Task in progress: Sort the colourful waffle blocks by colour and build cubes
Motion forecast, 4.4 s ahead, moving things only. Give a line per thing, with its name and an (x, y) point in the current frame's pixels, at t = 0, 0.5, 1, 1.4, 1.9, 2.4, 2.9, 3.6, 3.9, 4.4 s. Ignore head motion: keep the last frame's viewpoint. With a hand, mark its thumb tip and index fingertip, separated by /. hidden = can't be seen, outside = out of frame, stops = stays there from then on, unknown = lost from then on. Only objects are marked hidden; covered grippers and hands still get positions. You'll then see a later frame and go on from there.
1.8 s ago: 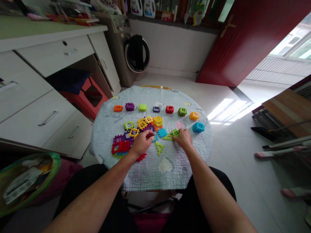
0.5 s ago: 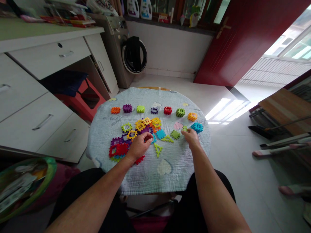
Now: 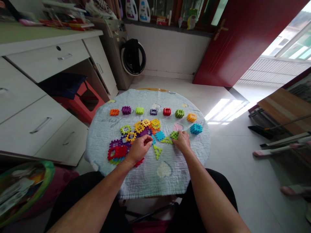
green square waffle block: (175, 135) (170, 133) (157, 142) (156, 141) (152, 140) (151, 141) (150, 139) (155, 143) (156, 142) (156, 138)
green square frame waffle block: (174, 136) (169, 133) (157, 142) (157, 143) (163, 139) (159, 143) (157, 142) (156, 144) (156, 143) (150, 137)
left hand: (153, 142)/(154, 142) (153, 144)/(154, 142) (156, 142)/(155, 139) (153, 141)/(153, 140) (150, 141)/(148, 138) (149, 139)/(146, 137) (147, 143)/(147, 135) (156, 146)/(155, 138) (154, 149)/(156, 139) (148, 143)/(148, 135)
right hand: (174, 140)/(177, 134) (169, 138)/(171, 131) (156, 148)/(156, 138) (155, 149)/(155, 137) (163, 146)/(162, 135) (158, 149)/(158, 138) (156, 148)/(156, 137) (157, 150)/(154, 140) (157, 149)/(156, 138) (168, 138)/(166, 133)

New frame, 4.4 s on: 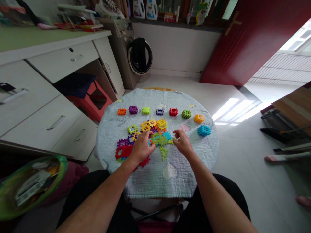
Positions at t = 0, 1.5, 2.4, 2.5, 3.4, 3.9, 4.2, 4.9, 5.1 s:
green square waffle block: (163, 140) (189, 112) (186, 113) stops
green square frame waffle block: (156, 138) (151, 136) (151, 137) (151, 137) (150, 133) (153, 123) (148, 110) (158, 105) (185, 104)
left hand: (154, 144)/(154, 136) (148, 142)/(150, 133) (147, 142)/(148, 134) (147, 142)/(149, 134) (148, 139)/(147, 130) (146, 137)/(145, 126) (147, 136)/(146, 128) (147, 137)/(147, 130) (148, 138)/(148, 131)
right hand: (175, 140)/(173, 134) (190, 116)/(189, 109) (188, 117)/(186, 110) (188, 117)/(186, 110) (154, 140)/(150, 129) (152, 128)/(152, 120) (148, 115)/(149, 108) (158, 109)/(159, 102) (185, 108)/(186, 102)

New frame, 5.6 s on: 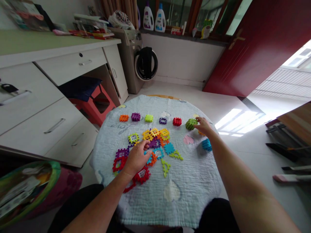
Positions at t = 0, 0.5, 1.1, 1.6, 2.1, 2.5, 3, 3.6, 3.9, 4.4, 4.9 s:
blue square frame waffle block: (148, 153) (148, 153) (148, 153) (148, 159) (167, 177) stops
purple square waffle block: hidden hidden hidden hidden hidden (154, 167) (155, 170) (183, 158) (185, 159) (188, 165) (188, 165)
orange square waffle block: (153, 159) (153, 159) (153, 159) (153, 159) (153, 159) (152, 158) (154, 157) (153, 160) (151, 158) (147, 148) (143, 143)
left hand: (150, 150)/(150, 144) (150, 151)/(151, 144) (143, 151)/(146, 144) (147, 163)/(149, 155) (159, 164)/(166, 159) (146, 159)/(149, 153) (149, 161)/(155, 157) (155, 171)/(150, 158) (152, 167)/(153, 154) (144, 144)/(149, 147) (139, 140)/(142, 143)
right hand: (195, 125)/(195, 119) (197, 126)/(199, 119) (182, 173)/(179, 165) (177, 164)/(173, 161) (171, 168)/(166, 160) (162, 179)/(161, 168) (154, 174)/(156, 164) (181, 155)/(180, 148) (182, 155)/(181, 145) (157, 166)/(155, 154) (170, 156)/(168, 147)

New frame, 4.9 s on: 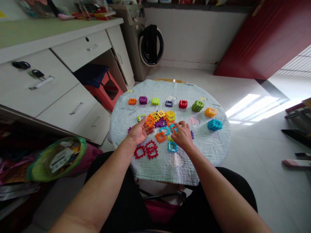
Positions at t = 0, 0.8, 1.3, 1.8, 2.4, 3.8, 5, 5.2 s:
orange square waffle block: (150, 121) (156, 131) (165, 135) (163, 133) (132, 100) stops
orange square frame waffle block: (161, 137) (161, 137) (182, 132) (182, 132) (180, 129) (181, 130) (180, 135) (181, 133)
left hand: (147, 117)/(149, 120) (160, 136)/(160, 127) (168, 140)/(163, 133) (164, 137)/(162, 130) (131, 106)/(133, 100) (132, 108)/(132, 93) (144, 142)/(145, 131) (149, 135)/(150, 131)
right hand: (175, 133)/(173, 125) (174, 134)/(170, 129) (182, 133)/(180, 130) (183, 135)/(181, 131) (182, 134)/(181, 131) (182, 134)/(181, 131) (179, 139)/(176, 136) (179, 140)/(176, 136)

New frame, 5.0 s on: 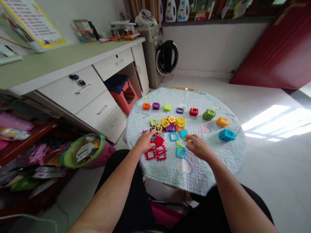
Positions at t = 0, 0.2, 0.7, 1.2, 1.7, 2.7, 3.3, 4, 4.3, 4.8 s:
purple square waffle block: hidden hidden hidden hidden hidden (195, 142) (198, 142) (196, 128) (195, 127) (181, 125)
yellow waffle block: (165, 122) (165, 122) (166, 122) (167, 122) (162, 131) (162, 131) (161, 131) (161, 131) (161, 131) (157, 129)
left hand: (154, 144)/(156, 134) (159, 138)/(161, 135) (173, 132)/(171, 121) (169, 128)/(172, 126) (161, 127)/(165, 125) (161, 126)/(163, 124) (156, 128)/(158, 126) (159, 135)/(162, 129) (160, 135)/(162, 127) (155, 132)/(158, 126)
right hand: (188, 145)/(185, 141) (187, 146)/(185, 142) (187, 145)/(185, 141) (188, 144)/(185, 139) (195, 138)/(192, 135) (199, 141)/(196, 140) (199, 143)/(199, 137) (196, 131)/(194, 123) (198, 129)/(193, 123) (177, 129)/(177, 123)

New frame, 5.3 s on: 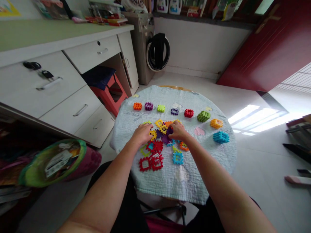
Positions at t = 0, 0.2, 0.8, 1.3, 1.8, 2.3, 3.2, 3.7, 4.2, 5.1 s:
purple square waffle block: (170, 131) (169, 130) (178, 140) (182, 146) (180, 141) (193, 136) (186, 136) (176, 135) (177, 133) (176, 136)
yellow square waffle block: (163, 127) (164, 127) (176, 130) (182, 132) (182, 132) (192, 132) (194, 135) stops
dark purple frame waffle block: hidden hidden (167, 132) (167, 132) (167, 132) (168, 132) (167, 133) (167, 130) (175, 133) (175, 135)
left hand: (151, 135)/(154, 128) (153, 138)/(157, 131) (139, 126)/(144, 124) (163, 136)/(165, 130) (166, 138)/(167, 133) (165, 137)/(167, 133) (162, 138)/(166, 136) (169, 130)/(168, 129) (176, 137)/(178, 132) (177, 138)/(177, 135)
right hand: (169, 135)/(169, 128) (167, 136)/(165, 128) (177, 145)/(176, 136) (181, 152)/(178, 144) (180, 147)/(177, 137) (190, 141)/(190, 136) (182, 141)/(182, 133) (177, 139)/(176, 135) (177, 134)/(179, 132) (174, 140)/(175, 130)

